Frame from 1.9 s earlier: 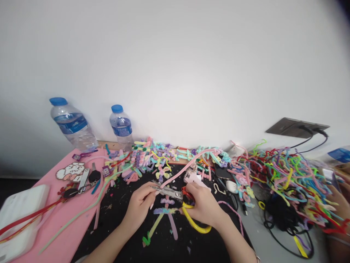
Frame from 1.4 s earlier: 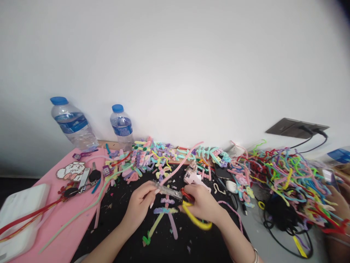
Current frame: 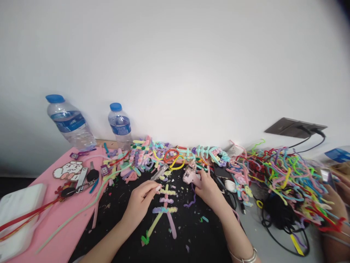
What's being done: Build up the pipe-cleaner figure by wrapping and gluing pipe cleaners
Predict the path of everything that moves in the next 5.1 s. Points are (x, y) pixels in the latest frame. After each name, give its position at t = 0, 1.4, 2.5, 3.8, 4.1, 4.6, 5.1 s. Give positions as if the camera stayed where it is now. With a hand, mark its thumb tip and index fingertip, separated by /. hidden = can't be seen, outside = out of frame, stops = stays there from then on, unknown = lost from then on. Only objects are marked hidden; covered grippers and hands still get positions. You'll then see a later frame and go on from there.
pink glue gun: (191, 176) (186, 183) (188, 181) (197, 172) stops
right hand: (200, 187)/(196, 175) (186, 191)/(193, 197) (189, 189)/(197, 195) (171, 190)/(165, 189) (169, 189)/(165, 191) (176, 183)/(173, 187) (171, 186)/(169, 189)

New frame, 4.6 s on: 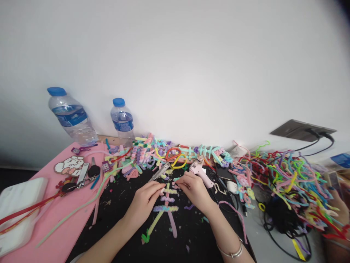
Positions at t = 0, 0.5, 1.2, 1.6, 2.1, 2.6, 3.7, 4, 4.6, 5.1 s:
left hand: (160, 189)/(167, 187) (161, 189)/(167, 190) (161, 190)/(166, 192) (161, 190)/(166, 192) (161, 191)/(167, 193) (161, 191)/(167, 193) (161, 196)/(168, 198) (145, 188)/(148, 194) (146, 168)/(151, 162) (148, 172)/(146, 173)
right hand: (178, 182)/(175, 187) (172, 185)/(170, 188) (172, 185)/(170, 188) (170, 186)/(168, 189) (171, 186)/(169, 188) (170, 186)/(168, 189) (175, 187)/(171, 188) (187, 184)/(183, 190) (189, 182)/(189, 192) (188, 181)/(190, 191)

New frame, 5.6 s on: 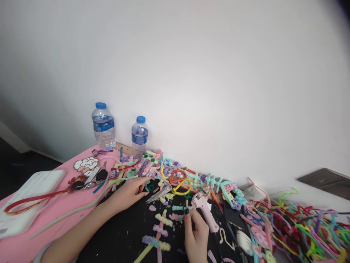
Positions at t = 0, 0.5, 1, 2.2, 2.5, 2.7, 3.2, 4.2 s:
short teal pipe cleaner piece: hidden hidden hidden (158, 230) (142, 200) (139, 197) (146, 208) (158, 220)
left hand: (146, 190)/(151, 181) (144, 189)/(145, 193) (151, 198)/(150, 202) (156, 224)/(149, 237) (139, 200)/(138, 206) (133, 200)/(136, 203) (142, 206)/(141, 215) (155, 216)/(151, 224)
right hand: (187, 213)/(188, 227) (187, 212)/(188, 228) (177, 221)/(172, 214) (164, 231)/(164, 240) (167, 216)/(163, 222) (146, 217)/(140, 214) (154, 212)/(146, 209) (163, 221)/(159, 223)

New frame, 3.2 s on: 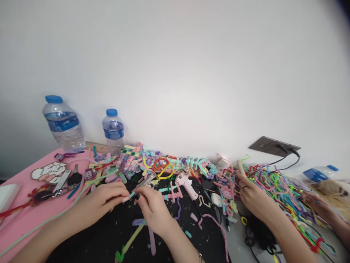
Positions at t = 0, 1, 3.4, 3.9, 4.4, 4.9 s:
short teal pipe cleaner piece: (132, 195) (144, 204) hidden hidden hidden hidden
white power bank: (5, 199) hidden outside (68, 215) (107, 210) (109, 221)
left hand: (127, 195)/(127, 203) (142, 200)/(139, 208) outside (35, 200)/(66, 212) (84, 209)/(107, 202) outside/(100, 186)
right hand: (140, 197)/(131, 196) (150, 202)/(147, 205) (102, 215)/(92, 221) (111, 195)/(113, 176) (133, 198)/(133, 186) (130, 232)/(140, 183)

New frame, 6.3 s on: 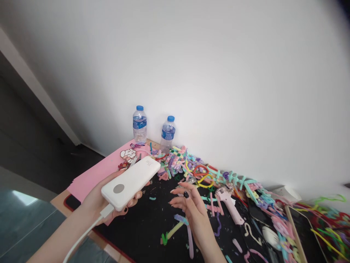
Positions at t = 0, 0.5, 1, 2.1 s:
white power bank: (132, 182) (119, 180) (121, 183) (114, 171)
white charging cable: (79, 240) (68, 246) (83, 247) (37, 217)
left hand: (125, 169)/(148, 185) (117, 170)/(134, 178) (117, 176)/(122, 185) (109, 181)/(97, 159)
right hand: (187, 194)/(181, 185) (189, 194)/(185, 186) (191, 196)/(185, 187) (193, 194)/(188, 188)

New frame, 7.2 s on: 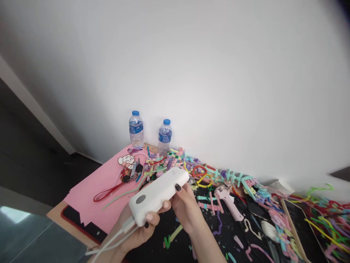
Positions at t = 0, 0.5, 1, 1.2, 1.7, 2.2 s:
white power bank: (159, 194) (166, 191) (169, 208) (171, 205) (167, 203) (177, 215)
white charging cable: hidden (138, 247) (137, 252) (121, 242) (90, 221) (93, 251)
right hand: (176, 186)/(174, 173) (181, 182)/(173, 187) (185, 193)/(176, 177) (187, 219)/(179, 179) (180, 217)/(185, 186) (191, 233)/(197, 212)

